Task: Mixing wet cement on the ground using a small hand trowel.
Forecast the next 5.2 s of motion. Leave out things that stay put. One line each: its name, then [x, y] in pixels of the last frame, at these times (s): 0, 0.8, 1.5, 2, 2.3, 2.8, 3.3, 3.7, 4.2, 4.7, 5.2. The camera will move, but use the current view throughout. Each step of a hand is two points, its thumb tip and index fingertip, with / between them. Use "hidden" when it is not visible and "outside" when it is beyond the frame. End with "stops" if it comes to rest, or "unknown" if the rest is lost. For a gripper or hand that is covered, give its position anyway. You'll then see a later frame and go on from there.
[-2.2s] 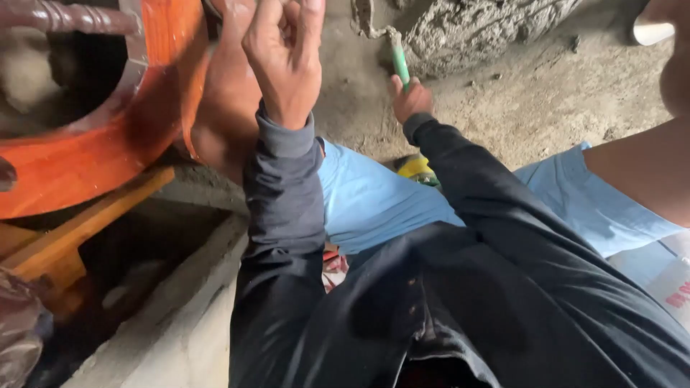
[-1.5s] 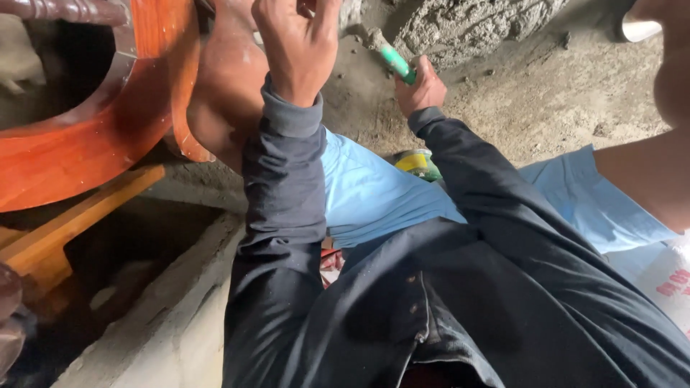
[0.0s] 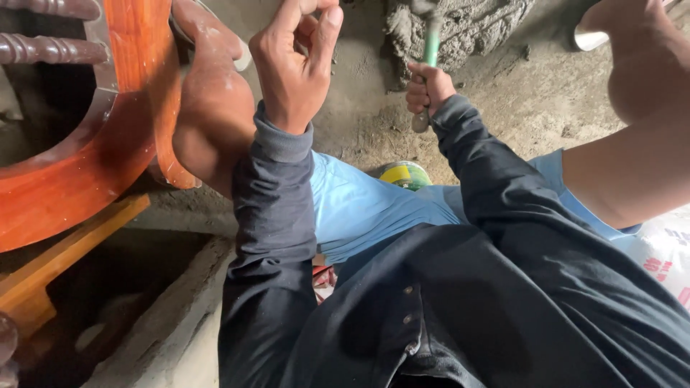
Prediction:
hand trowel with green handle: [432, 28] [419, 34] [436, 21] [404, 25] [381, 113] [413, 56] [427, 21] [380, 75] [453, 59] [459, 19] [370, 69]
left hand: [334, 10]/[336, 17] [321, 11]/[325, 12] [333, 13]/[335, 13] [317, 7]/[323, 19] [333, 7]/[336, 21] [333, 3]/[338, 9] [347, 7]/[349, 9] [350, 6]/[351, 9] [346, 7]/[328, 35] [351, 9]/[353, 11] outside
right hand: [406, 66]/[425, 80] [413, 75]/[431, 76] [412, 58]/[417, 74] [388, 71]/[391, 80] [408, 132]/[417, 136] [411, 88]/[427, 88] [406, 66]/[414, 68] [391, 108]/[406, 109] [479, 73]/[482, 85] [437, 46]/[445, 51] [382, 111]/[393, 114]

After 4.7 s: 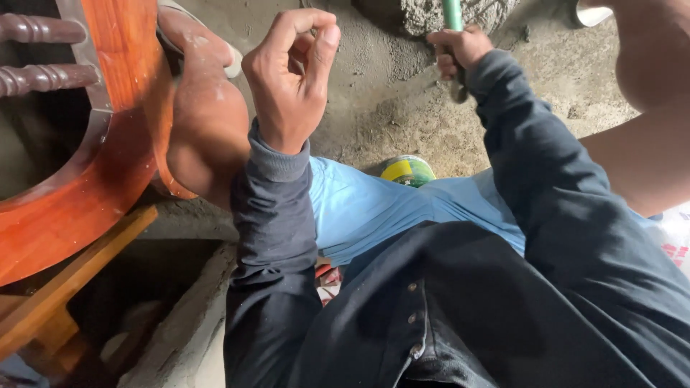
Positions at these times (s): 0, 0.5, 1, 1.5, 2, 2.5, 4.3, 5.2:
hand trowel with green handle: [451, 11] [363, 68] [413, 21] outside outside outside [292, 15] [342, 41]
left hand: [329, 28]/[333, 27] [310, 17]/[316, 17] [285, 15]/[292, 18] [348, 29]/[346, 26] [358, 23]/[355, 43] [350, 21]/[348, 40] [313, 50]/[304, 55] [366, 72]/[350, 70]
right hand: [430, 41]/[438, 45] [379, 110]/[390, 112] [420, 64]/[427, 67] [419, 47]/[420, 47] outside outside outside [685, 2]/outside

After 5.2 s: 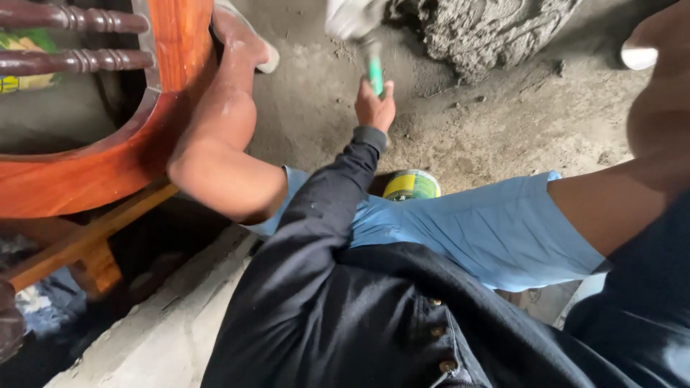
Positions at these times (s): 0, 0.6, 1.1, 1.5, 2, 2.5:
hand trowel with green handle: [371, 50] [394, 54] [369, 101] [364, 126] [361, 45] [363, 26]
left hand: [388, 82]/[376, 78] [411, 80]/[401, 88] [392, 114]/[398, 131] [392, 137]/[390, 131] [383, 68]/[381, 82] [364, 72]/[356, 64]
right hand: [688, 67]/[658, 36] outside/[666, 66] [661, 79]/[634, 53] outside/[674, 31] outside outside

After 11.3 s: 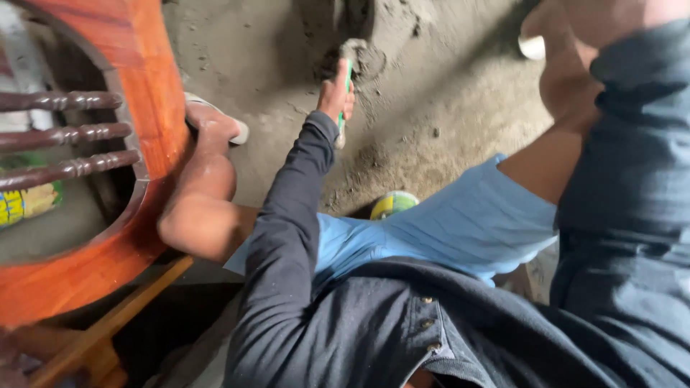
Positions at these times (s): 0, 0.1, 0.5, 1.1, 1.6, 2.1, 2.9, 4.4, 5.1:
hand trowel with green handle: [348, 56] [342, 57] [323, 137] [317, 91] [348, 83] [337, 86] [324, 84] [268, 66] [306, 15]
left hand: [345, 61]/[349, 94] [341, 64]/[335, 102] [319, 141]/[294, 152] [312, 96]/[292, 119] [341, 93]/[355, 123] [332, 94]/[351, 121] [336, 98]/[332, 106] [277, 85]/[267, 87] [307, 47]/[301, 42]

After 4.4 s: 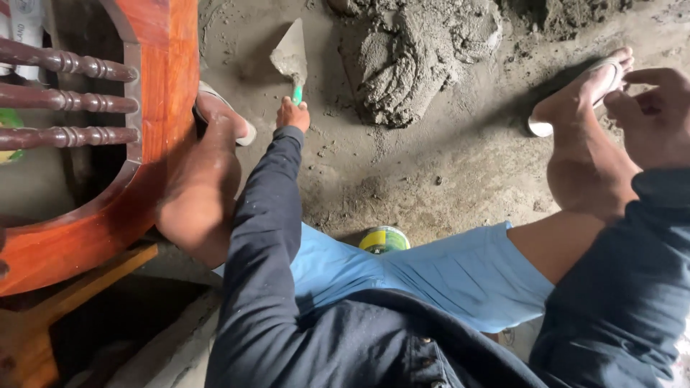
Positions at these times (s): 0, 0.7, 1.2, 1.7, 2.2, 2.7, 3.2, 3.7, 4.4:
hand trowel with green handle: [296, 80] [348, 43] [345, 80] [355, 85] [332, 120] [412, 121] [517, 92] [449, 62] [500, 95]
left hand: [302, 100]/[290, 99] [341, 72]/[337, 66] [324, 105]/[321, 90] [341, 106]/[337, 104] [331, 148]/[319, 155] [400, 142]/[417, 173] [368, 173]/[368, 157] [364, 184]/[360, 171] [365, 193]/[365, 175]
right hand: [612, 93]/[625, 78] [616, 65]/[639, 50] [594, 78]/[612, 68] [558, 76]/[578, 69] [528, 83]/[547, 71] [401, 136]/[400, 151] [503, 106]/[511, 111] [456, 87]/[460, 78] [491, 117]/[497, 115]

